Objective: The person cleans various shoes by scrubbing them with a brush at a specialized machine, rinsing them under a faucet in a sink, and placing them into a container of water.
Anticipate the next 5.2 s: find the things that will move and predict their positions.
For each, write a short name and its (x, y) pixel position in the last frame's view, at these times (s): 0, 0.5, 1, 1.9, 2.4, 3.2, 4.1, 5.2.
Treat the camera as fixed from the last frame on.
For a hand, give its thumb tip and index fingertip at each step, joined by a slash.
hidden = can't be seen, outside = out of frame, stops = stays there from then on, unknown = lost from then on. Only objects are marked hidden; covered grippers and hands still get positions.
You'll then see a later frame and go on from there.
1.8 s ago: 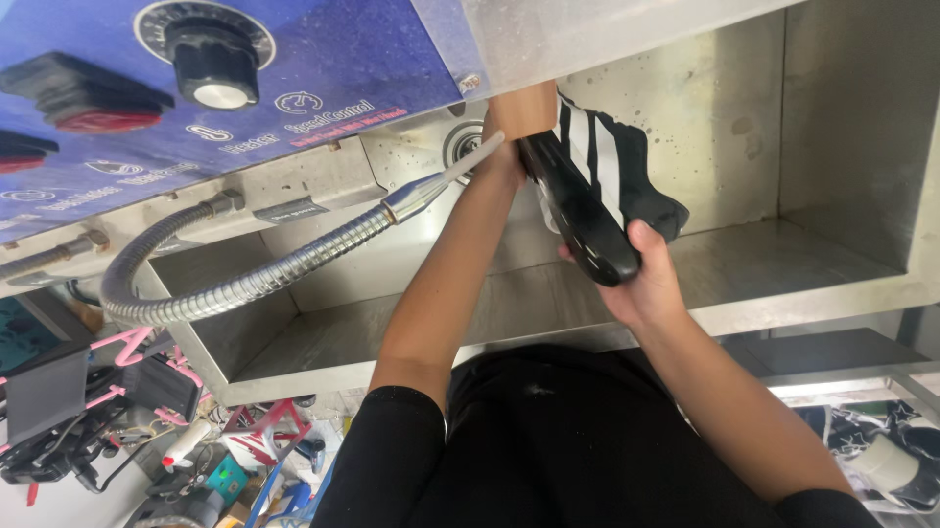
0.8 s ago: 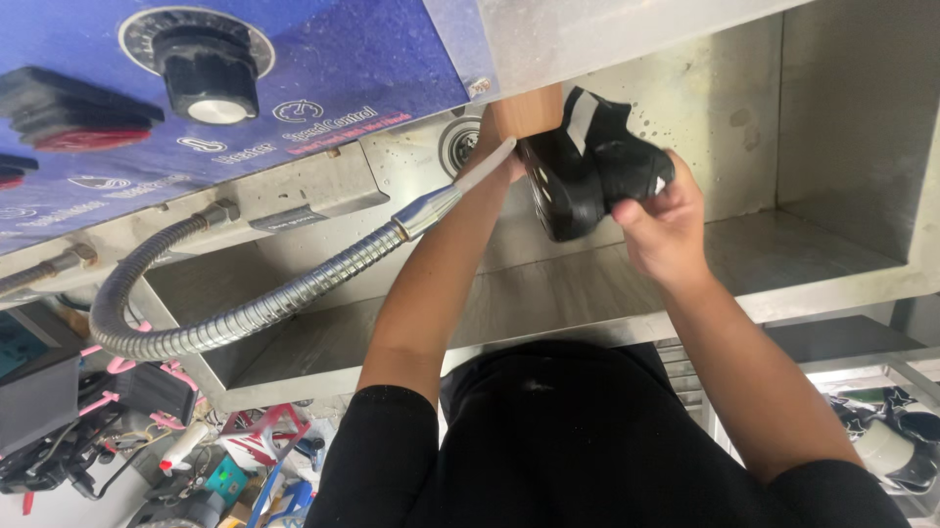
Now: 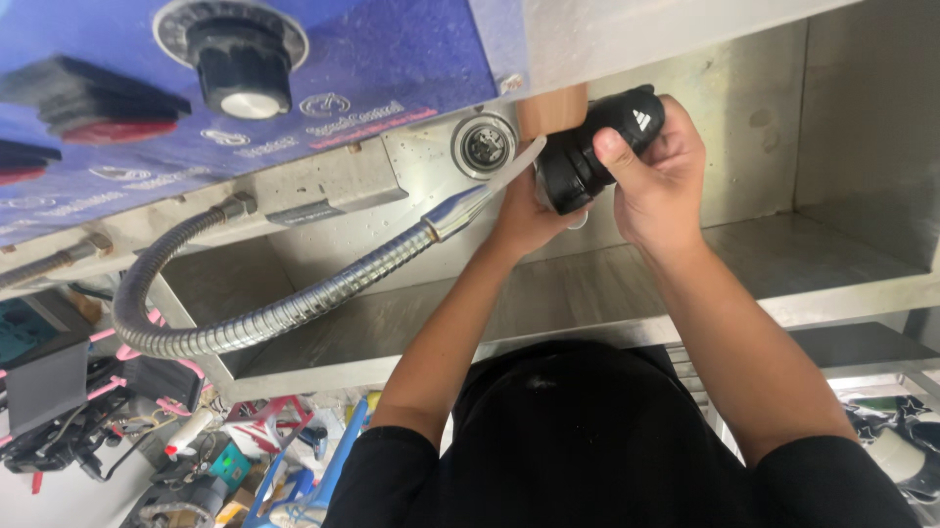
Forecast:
black sneaker with white stripes: (593, 150) (607, 195) (624, 218) (598, 195) (583, 149) (593, 182) (637, 216) outside
left hand: (587, 210)/(542, 131) (605, 219)/(566, 139) (584, 167)/(582, 149) (531, 152)/(549, 131) (523, 132)/(582, 127) (595, 246)/(565, 163) (565, 258)/(573, 190) (666, 494)/(688, 480)
right hand: (604, 136)/(623, 117) (618, 101)/(617, 109) (606, 77)/(619, 78) (597, 79)/(615, 34) (616, 31)/(614, 37) (629, 128)/(627, 112) (763, 258)/(727, 212) outside

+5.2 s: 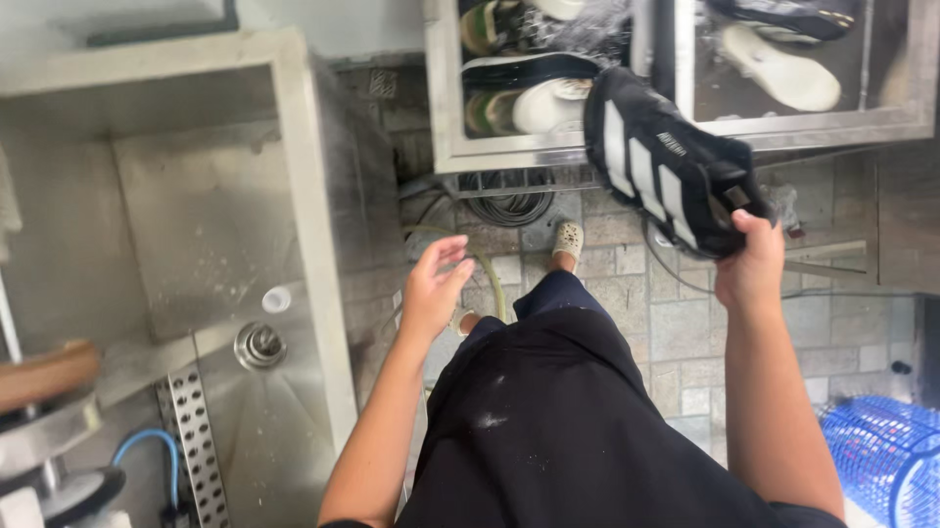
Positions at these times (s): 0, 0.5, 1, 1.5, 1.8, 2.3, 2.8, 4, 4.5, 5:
black sneaker with white stripes: (673, 164) (739, 105) (680, 126) (683, 128) (683, 128) (683, 128) hidden hidden hidden hidden
black sneaker with white stripes: (786, 15) (786, 15) (786, 15) (759, 15) (763, 23) outside (754, 67) (235, 467) outside outside
left hand: (470, 268)/(463, 241) (599, 217)/(589, 201) (670, 166)/(653, 144) (632, 199)/(613, 184) (594, 239)/(575, 225) (574, 252)/(556, 239) (489, 267)/(479, 251) outside/(233, 503) outside outside
right hand: (743, 221)/(745, 191) (832, 122)/(824, 100) (768, 98)/(741, 79) (786, 55)/outside (776, 62)/(811, 18) outside (755, 146)/(695, 115) (233, 453)/(255, 436) outside outside

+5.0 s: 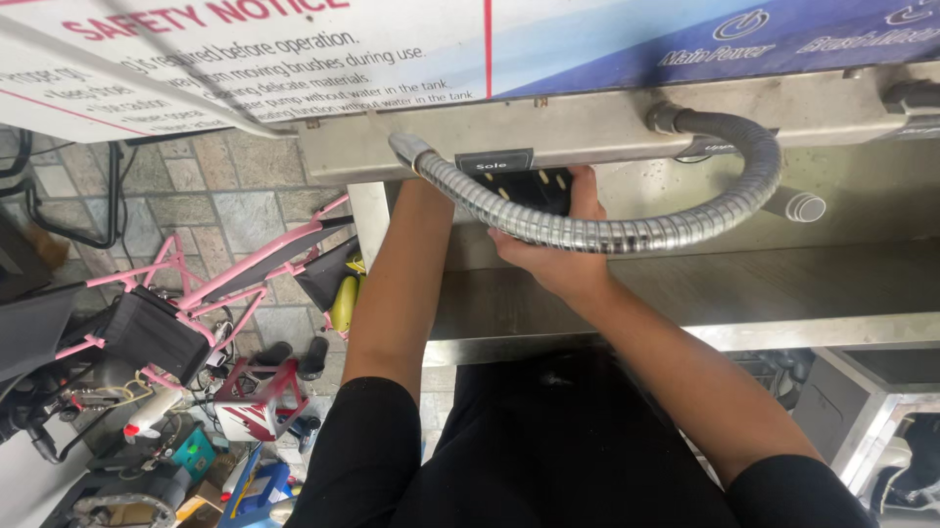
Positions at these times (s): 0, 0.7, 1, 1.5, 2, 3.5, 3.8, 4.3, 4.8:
black sneaker with white stripes: (529, 191) (513, 198) (504, 182) (507, 211) (587, 255) (623, 252) (602, 222) (640, 173) (814, 224)
left hand: (415, 77)/(450, 54) (406, 106)/(436, 84) (410, 110)/(434, 86) (407, 115)/(433, 92) (497, 173)/(503, 161) (548, 157)/(606, 150) (565, 151)/(603, 148) (567, 138)/(578, 128) (722, 255)/(744, 168)
right hand: (498, 237)/(567, 155) (474, 231)/(531, 159) (455, 168)/(507, 133) (484, 245)/(546, 161) (636, 319)/(602, 296) (603, 209)/(600, 170) (605, 175)/(595, 168) (630, 190)/(640, 164) (837, 282)/(850, 221)

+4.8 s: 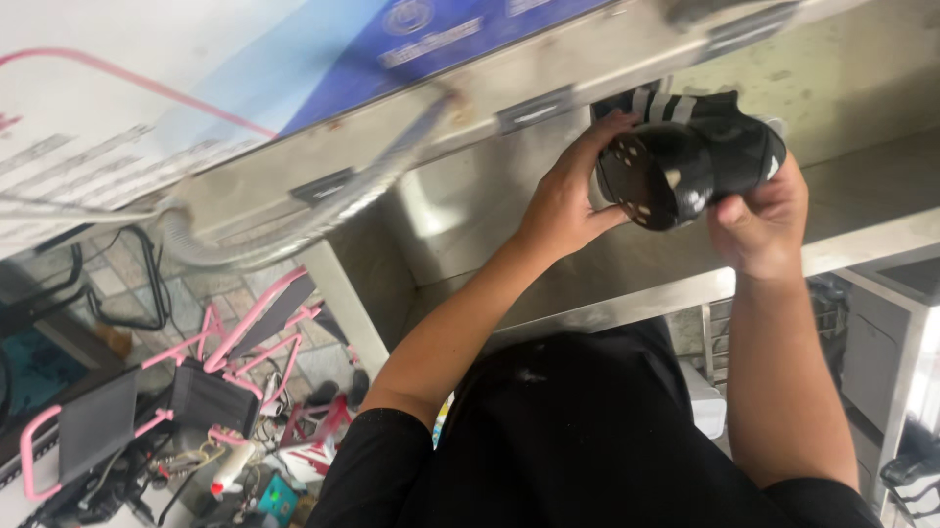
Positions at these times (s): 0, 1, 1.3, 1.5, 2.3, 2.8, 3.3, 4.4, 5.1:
black sneaker with white stripes: (683, 158) (920, 88) (893, 67) (885, 67) (907, 51) (922, 8) (903, 12) (911, 85) outside
left hand: (640, 209)/(623, 118) (906, 56)/(851, 58) outside/(878, 19) outside/(849, 18) (876, 22)/(860, 29) (865, 66)/(828, 53) (890, 94)/(802, 28) (793, 56)/(839, 55) (897, 105)/(841, 96)
right hand: (727, 212)/(731, 144) outside outside outside outside (915, 67)/outside (933, 14)/outside outside outside

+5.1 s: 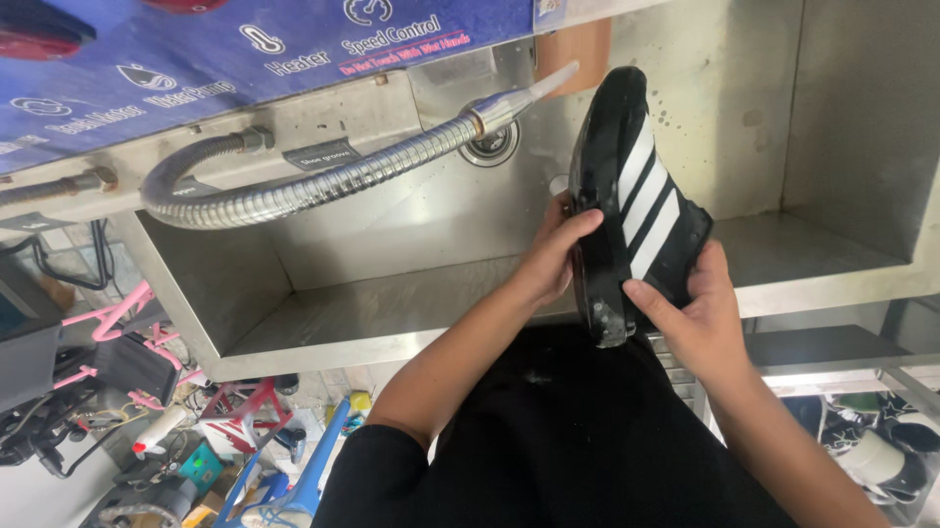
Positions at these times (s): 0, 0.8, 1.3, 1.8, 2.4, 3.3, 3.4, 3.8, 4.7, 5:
black sneaker with white stripes: hidden hidden (720, 522) (720, 522) outside outside stops
black sneaker with white stripes: (634, 205) (701, 261) (640, 471) outside outside outside outside outside outside outside
left hand: (595, 210)/(592, 189) outside unknown
right hand: (635, 284)/(663, 230) (677, 361)/(695, 360) outside outside outside outside outside outside outside outside

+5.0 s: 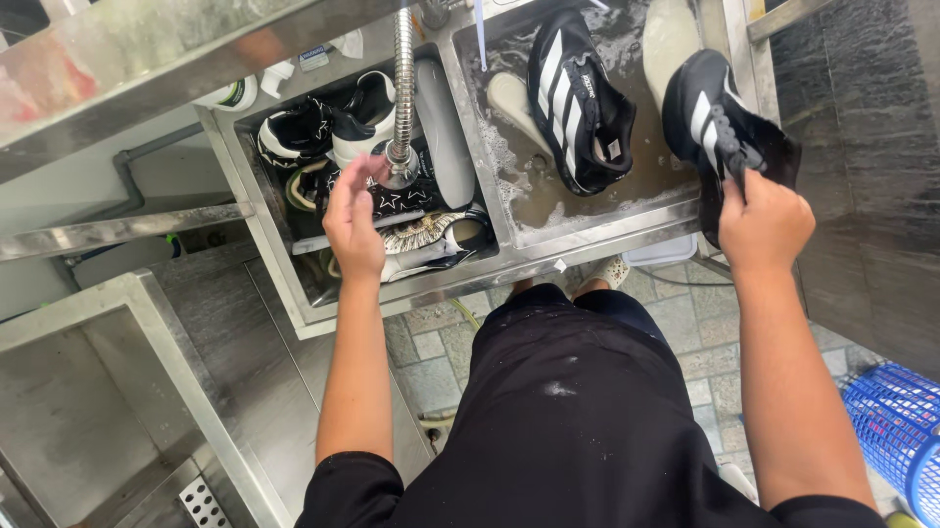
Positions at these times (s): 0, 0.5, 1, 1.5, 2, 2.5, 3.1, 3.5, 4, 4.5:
black sneaker with white stripes: (726, 139) (715, 134) (732, 137) (763, 113) (764, 131) stops
chrome flexible faucet sprayer: (399, 161) (534, 93) (594, 47) (611, 26) stops
left hand: (370, 190)/(371, 162) (516, 138)/(509, 97) (575, 111)/(563, 33) (546, 123)/(546, 72) (471, 34)/outside (489, 74)/(496, 30) (568, 122)/(556, 115) (576, 120)/(559, 114) (575, 124)/(558, 116) (585, 138)/(572, 130)
right hand: (729, 186)/(738, 192) (713, 181)/(726, 182) (736, 186)/(737, 174) (752, 178)/(766, 160) (672, 101)/(665, 75) (593, 55)/(584, 31) (578, 129)/(583, 106) (615, 187)/(623, 162) (614, 185)/(622, 164) (605, 188)/(614, 167)

